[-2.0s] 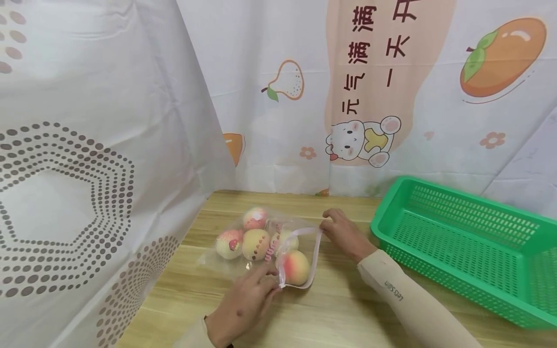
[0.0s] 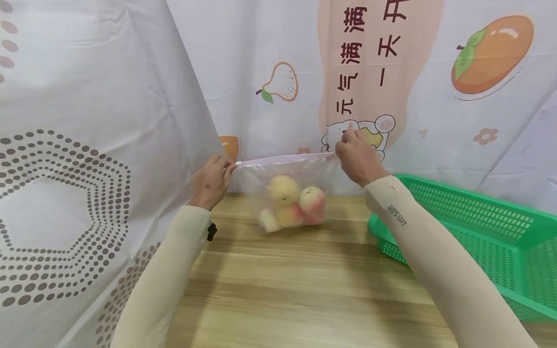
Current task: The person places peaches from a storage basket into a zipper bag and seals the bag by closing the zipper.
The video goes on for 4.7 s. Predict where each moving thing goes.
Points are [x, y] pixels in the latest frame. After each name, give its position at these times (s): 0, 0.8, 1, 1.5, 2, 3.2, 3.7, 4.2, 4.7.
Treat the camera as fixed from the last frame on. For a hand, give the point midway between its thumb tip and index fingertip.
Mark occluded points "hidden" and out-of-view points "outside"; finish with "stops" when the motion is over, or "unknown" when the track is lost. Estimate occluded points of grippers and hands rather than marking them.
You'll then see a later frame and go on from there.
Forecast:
clear zipper bag of peaches: [287, 194] [289, 204] [293, 216] [298, 237] [304, 250] [310, 255] stops
left hand: [230, 167] [231, 186] [233, 205] [246, 257] [256, 291] [257, 305] stops
right hand: [336, 152] [345, 172] [351, 190] [364, 233] [375, 263] [282, 297] [267, 297] stops

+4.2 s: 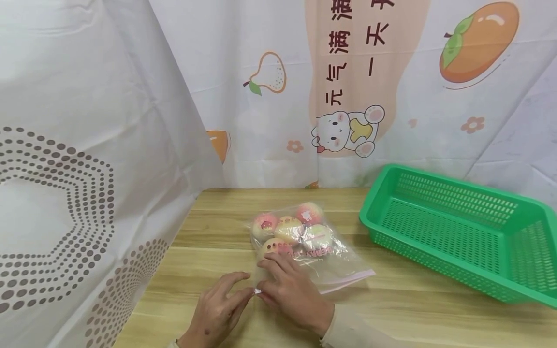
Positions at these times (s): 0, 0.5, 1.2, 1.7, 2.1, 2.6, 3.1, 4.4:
right hand: [255, 296] [258, 295] [260, 296] [265, 296] [267, 296] [270, 296] [272, 296] [278, 296]

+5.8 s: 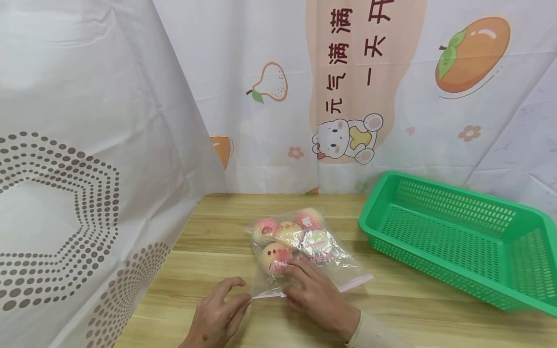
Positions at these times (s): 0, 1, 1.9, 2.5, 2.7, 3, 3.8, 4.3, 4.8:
right hand: [282, 300] [283, 298] [287, 299] [289, 299] [290, 300] [290, 300] [294, 300] [296, 300] [299, 298]

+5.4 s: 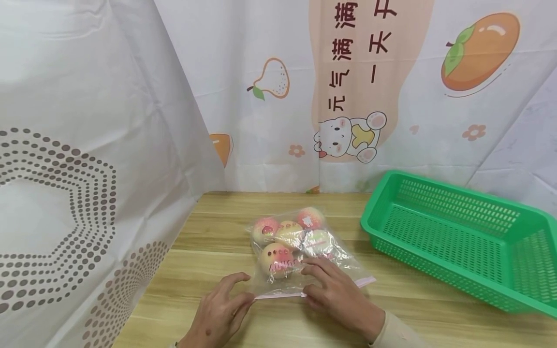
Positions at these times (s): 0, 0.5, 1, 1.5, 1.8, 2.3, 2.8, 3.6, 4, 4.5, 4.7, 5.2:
right hand: [303, 300] [305, 301] [308, 300] [312, 300] [315, 298] [315, 297] [312, 298] [318, 299] [321, 299] [323, 298] stops

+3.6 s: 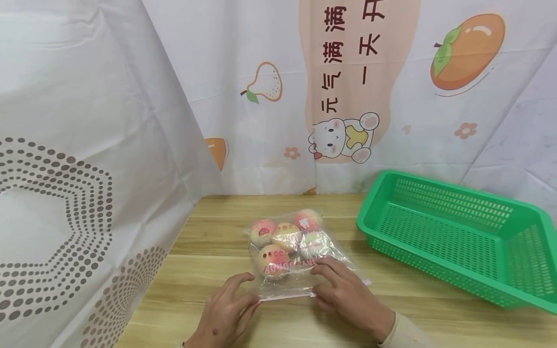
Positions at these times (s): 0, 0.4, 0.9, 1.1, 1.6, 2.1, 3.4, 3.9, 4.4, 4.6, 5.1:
right hand: [315, 299] [318, 300] [320, 298] [321, 298] [324, 298] [328, 297] [339, 296] [344, 296] [347, 296] [350, 297] [354, 296]

